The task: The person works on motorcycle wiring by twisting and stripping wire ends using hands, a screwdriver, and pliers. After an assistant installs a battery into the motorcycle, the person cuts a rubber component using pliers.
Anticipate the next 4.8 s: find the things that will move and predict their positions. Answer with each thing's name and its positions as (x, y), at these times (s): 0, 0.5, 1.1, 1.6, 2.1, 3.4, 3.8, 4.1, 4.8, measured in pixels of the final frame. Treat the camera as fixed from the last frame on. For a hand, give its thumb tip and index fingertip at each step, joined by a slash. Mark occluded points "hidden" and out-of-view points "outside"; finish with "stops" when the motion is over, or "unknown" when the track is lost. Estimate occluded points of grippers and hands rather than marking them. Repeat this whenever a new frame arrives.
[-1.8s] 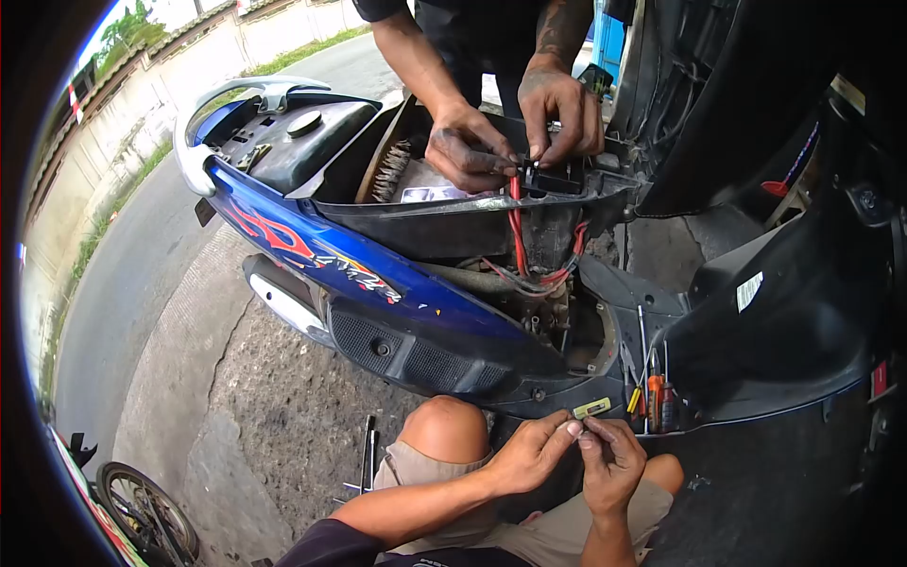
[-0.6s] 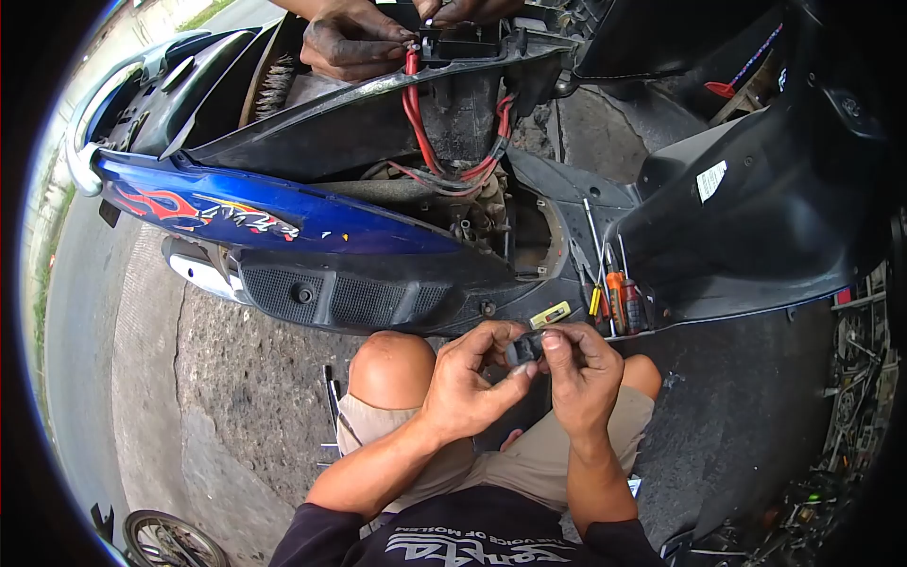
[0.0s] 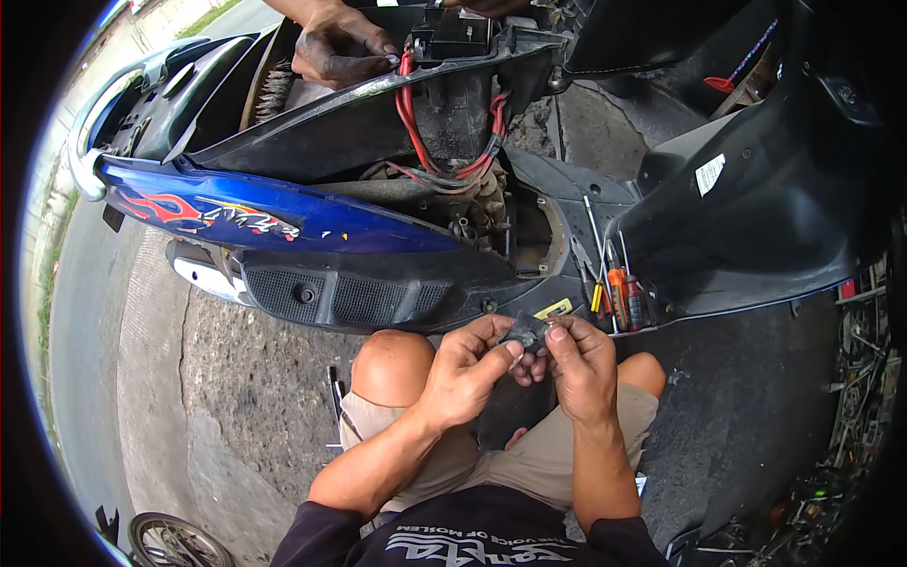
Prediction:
small black rubber component: (526, 335) (527, 350) (516, 337) (510, 326) (519, 336) (502, 359) (485, 340) (489, 351) (483, 339)
orange-handled pliers: (616, 278) (616, 278) (618, 279) (632, 260) (598, 355) (559, 373) (548, 428) (518, 416) (581, 397)
left hand: (519, 342)/(530, 332) (532, 361)/(532, 358) (523, 343)/(524, 343) (512, 330)/(517, 334) (531, 349)/(526, 325) (521, 361)/(507, 351) (504, 341)/(494, 321) (505, 359)/(501, 335) (496, 346)/(492, 327)
right hand: (555, 324)/(537, 331) (540, 359)/(537, 353) (616, 297)/(628, 292) (633, 267)/(643, 281) (602, 408)/(588, 374) (555, 409)/(566, 367) (566, 487)/(517, 428) (549, 475)/(497, 434) (559, 441)/(555, 395)

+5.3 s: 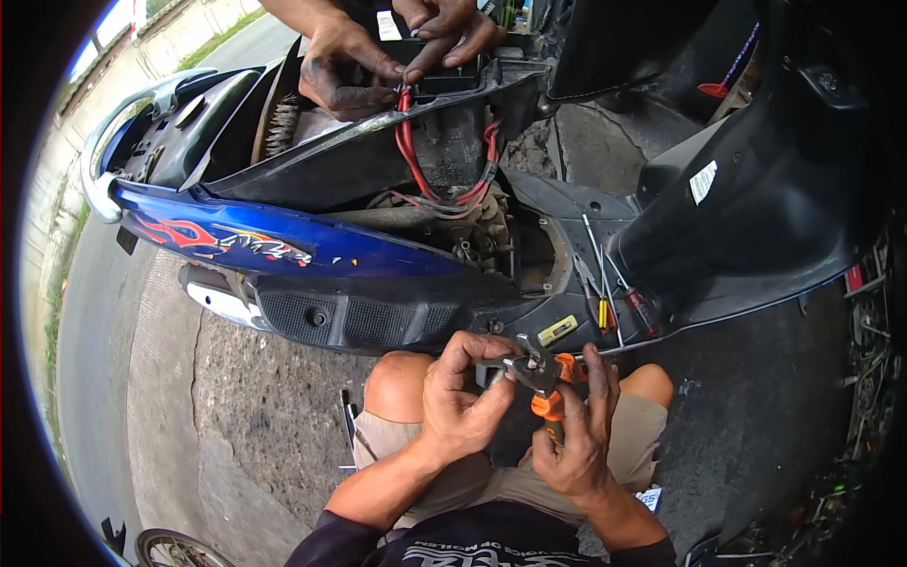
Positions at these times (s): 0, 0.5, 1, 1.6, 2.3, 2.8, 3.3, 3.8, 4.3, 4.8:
small black rubber component: (496, 367) (493, 378) (530, 382) (536, 395) (532, 408) (534, 409) (539, 394) (530, 384) (542, 391) (546, 413)
orange-handled pliers: (553, 386) (542, 388) (607, 395) (597, 401) (558, 433) (549, 439) (572, 437) (608, 389) (612, 427) (610, 442)
left hand: (511, 372)/(500, 355) (504, 368)/(503, 361) (541, 378)/(534, 391) (556, 386)/(541, 403) (544, 400)/(540, 413) (502, 377)/(535, 410) (557, 381)/(553, 413) (528, 359)/(536, 399) (565, 380)/(552, 409) (571, 403)/(548, 419)
right hand: (550, 426)/(555, 378) (545, 422)/(550, 381) (576, 448)/(570, 430) (585, 439)/(584, 408) (566, 466)/(574, 435) (561, 465)/(568, 440) (566, 470)/(563, 449) (597, 435)/(593, 409) (637, 446)/(626, 419) (639, 458)/(633, 439)

